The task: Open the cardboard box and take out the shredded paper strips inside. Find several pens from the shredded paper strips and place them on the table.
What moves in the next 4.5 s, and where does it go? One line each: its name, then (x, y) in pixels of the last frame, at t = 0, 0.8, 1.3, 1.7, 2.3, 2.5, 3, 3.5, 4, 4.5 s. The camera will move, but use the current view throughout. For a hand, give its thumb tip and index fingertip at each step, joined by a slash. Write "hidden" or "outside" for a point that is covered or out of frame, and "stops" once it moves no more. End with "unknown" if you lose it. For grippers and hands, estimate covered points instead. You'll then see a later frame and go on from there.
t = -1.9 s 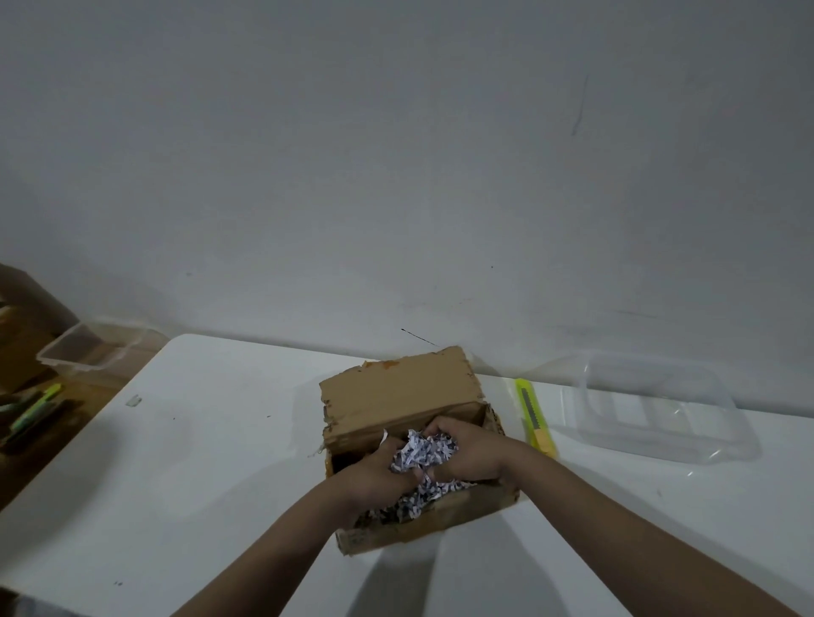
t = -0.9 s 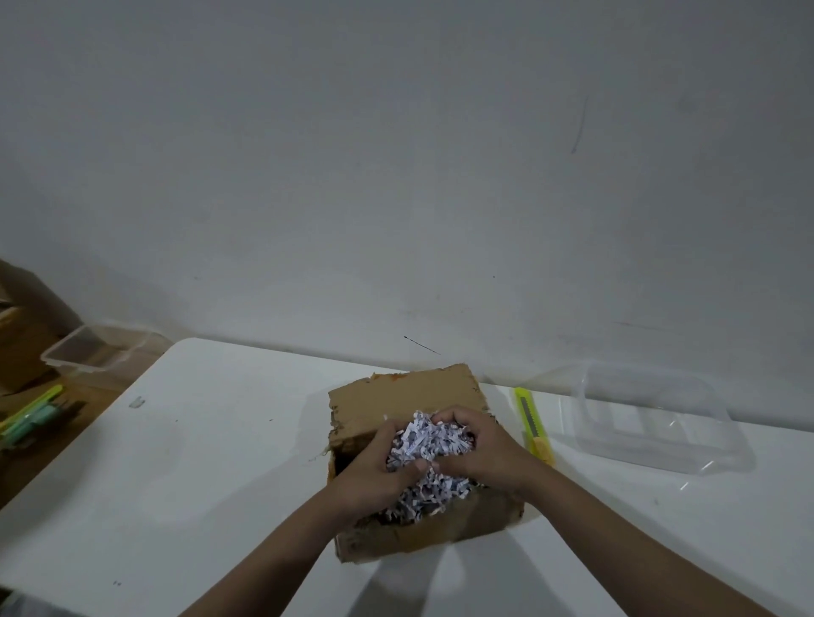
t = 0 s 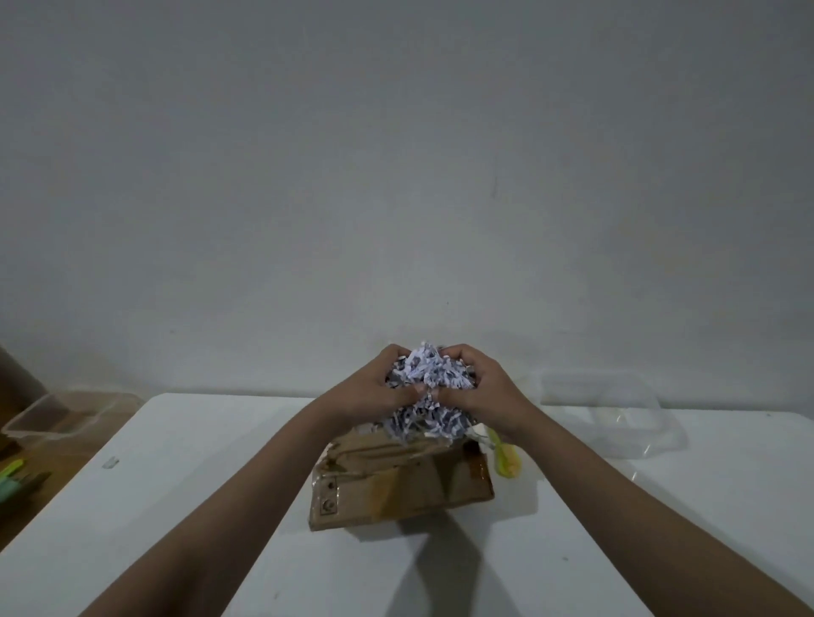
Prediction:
brown cardboard box: (402, 476) (402, 476) (402, 476) (402, 476) (408, 470) (406, 482) (406, 481) (400, 497) (407, 521) (410, 524)
bunch of shredded paper strips: (429, 392) (656, 523) (663, 542) (648, 536) stops
left hand: (431, 382)/(421, 362) (660, 520)/(635, 490) (644, 529)/(616, 475) (568, 483)/(561, 460) (381, 444)/(371, 427) (382, 470)/(368, 438) (400, 532)/(356, 450) (407, 548)/(351, 499) (418, 584)/(363, 492) (426, 603)/(365, 494)
right hand: (428, 391)/(432, 362) (654, 524)/(654, 492) (670, 541)/(644, 485) (627, 471)/(637, 479) (465, 476)/(444, 448) (470, 516)/(451, 481) (463, 502)/(462, 489) (449, 481)/(443, 461) (443, 482)/(438, 461) (428, 494)/(433, 479)

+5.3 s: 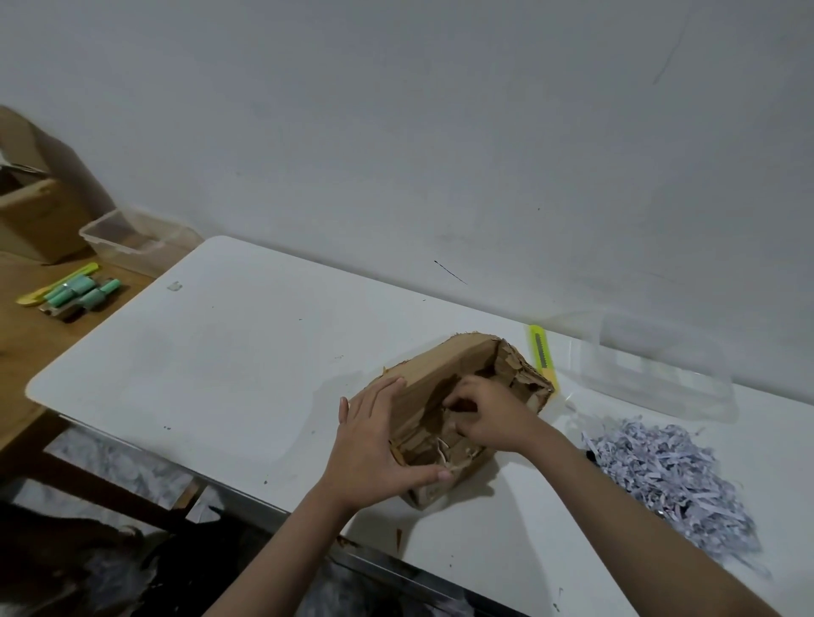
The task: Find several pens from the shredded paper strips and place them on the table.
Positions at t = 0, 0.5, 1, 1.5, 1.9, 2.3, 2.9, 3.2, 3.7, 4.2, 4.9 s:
brown cardboard box: (445, 410) (446, 410) (447, 407) (446, 409) (449, 412) (447, 412) (452, 408) (476, 402) (470, 396) (468, 391) (480, 394)
left hand: (454, 472)/(409, 373) (454, 470)/(410, 374) (456, 469)/(411, 375) (453, 467)/(410, 375) (457, 483)/(414, 376) (456, 479)/(414, 376) (487, 469)/(417, 403) (504, 459)/(456, 432) (501, 456)/(465, 388) (501, 459)/(461, 392) (491, 456)/(459, 390)
right hand: (453, 421)/(445, 406) (458, 416)/(432, 410) (432, 413)/(437, 414) (442, 427)/(432, 426) (446, 464)/(438, 428) (440, 445)/(440, 434) (569, 397)/(570, 394) (642, 435)/(635, 422) (508, 431)/(498, 416) (497, 397)/(492, 388) (540, 389)/(540, 381)

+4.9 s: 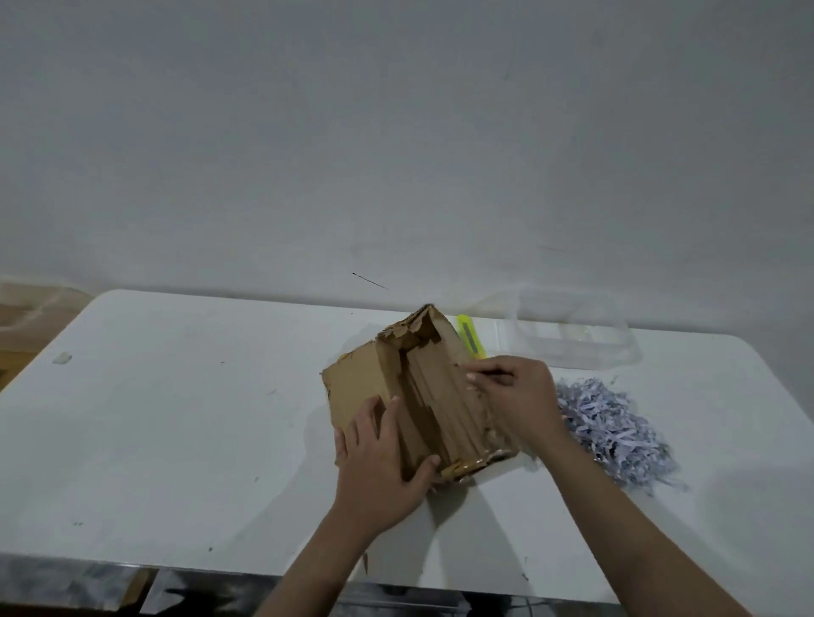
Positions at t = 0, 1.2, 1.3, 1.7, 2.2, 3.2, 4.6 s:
brown cardboard box: (417, 394) (400, 381) (387, 374) (370, 368) (363, 374) stops
pen in brown cardboard sleeve: hidden hidden hidden hidden hidden (632, 457) (713, 365)
left hand: (436, 453)/(396, 396) (407, 451)/(401, 443) (382, 440)/(384, 432) (335, 427)/(344, 392) (574, 413)/(578, 385) (571, 438)/(573, 410) (567, 440)/(565, 414)
right hand: (469, 377)/(467, 369) (478, 373)/(471, 356) (468, 376)/(458, 358) (445, 402)/(440, 378) (611, 423)/(606, 403) (657, 423)/(655, 420) (700, 351)/(694, 359)

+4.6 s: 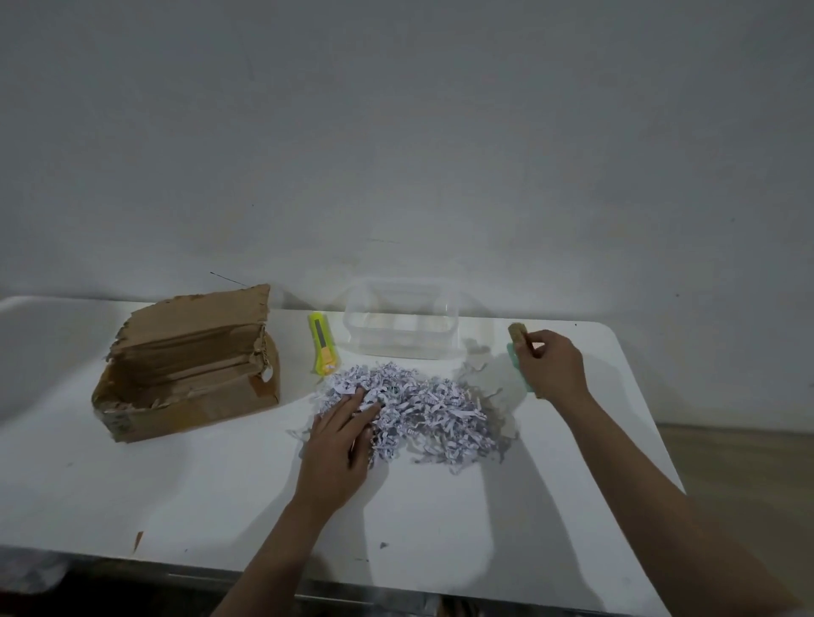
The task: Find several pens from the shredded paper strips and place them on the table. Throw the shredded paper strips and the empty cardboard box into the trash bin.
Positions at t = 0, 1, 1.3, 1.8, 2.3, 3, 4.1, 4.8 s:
bunch of shredded paper strips: (404, 412) (383, 427) (387, 435) (387, 434) (403, 427) (403, 427) (403, 427) (395, 419)
pen in brown cardboard sleeve: (524, 350) (529, 373) stops
black pen in green wrap: hidden (370, 407) (372, 404) (375, 400) (422, 371) (543, 352) (542, 361) (542, 361)
left hand: (366, 427)/(377, 402) (356, 425)/(351, 404) (357, 422)/(361, 400) (342, 414)/(344, 401) (345, 416)/(339, 400) (350, 418)/(339, 400) (317, 428)/(296, 401) (377, 392)/(391, 385)
right hand: (516, 336)/(519, 345) (400, 402)/(400, 401) (369, 396)/(365, 395) (380, 409)/(379, 394) (438, 375)/(428, 360) (547, 361)/(553, 353) (472, 441)/(494, 373) (375, 465)/(389, 370)

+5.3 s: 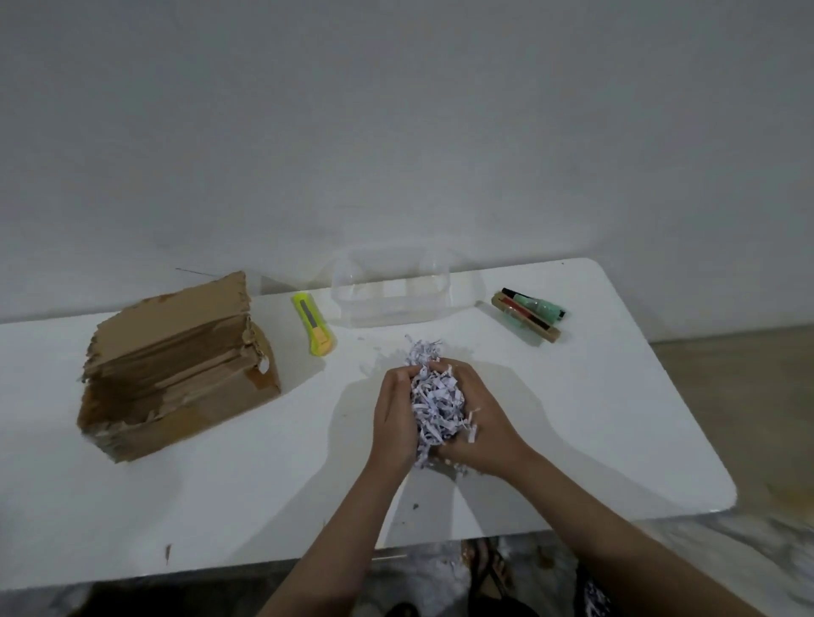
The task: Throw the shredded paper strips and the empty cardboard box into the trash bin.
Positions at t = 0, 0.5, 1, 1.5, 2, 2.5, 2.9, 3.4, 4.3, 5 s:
bunch of shredded paper strips: (436, 403) (665, 557) outside outside outside stops
single stray paper strip: hidden (460, 425) (460, 425) (460, 425) (460, 425) (460, 425) hidden hidden (359, 414) (362, 458)
left hand: (405, 373)/(426, 374) (662, 501)/(688, 521) outside (715, 604)/(696, 603) outside (448, 537)/(449, 517) (299, 459)/(279, 429) (289, 449)/(278, 419) (257, 450)/(258, 435) (247, 466)/(235, 443)
right hand: (420, 430)/(431, 360) (641, 581)/(711, 518) outside outside outside (552, 554)/(562, 518) (397, 448)/(456, 379) (331, 394)/(350, 338) (344, 386)/(337, 364) (358, 448)/(352, 415)

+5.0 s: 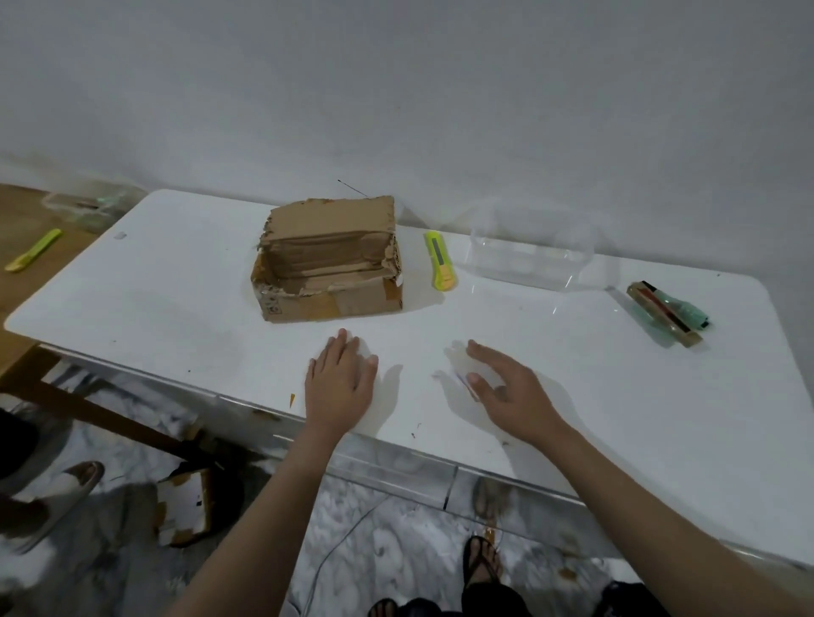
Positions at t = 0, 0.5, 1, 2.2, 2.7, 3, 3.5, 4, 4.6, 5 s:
single stray paper strip: (467, 385) (437, 364) (435, 387) outside hidden hidden hidden hidden hidden hidden
left hand: (370, 356)/(356, 338) (356, 365)/(352, 345) (357, 367)/(352, 344) (676, 472)/(652, 425) (686, 480)/(648, 425) (630, 449)/(607, 403) (395, 380)/(390, 340) (394, 379)/(392, 342) (426, 395)/(419, 363) (568, 453)/(562, 456)
right hand: (467, 375)/(466, 346) (407, 379)/(466, 333) (462, 409)/(447, 401) outside outside (777, 514)/(778, 507) (466, 367)/(458, 335) (506, 423)/(481, 393) (582, 497)/(564, 486) outside

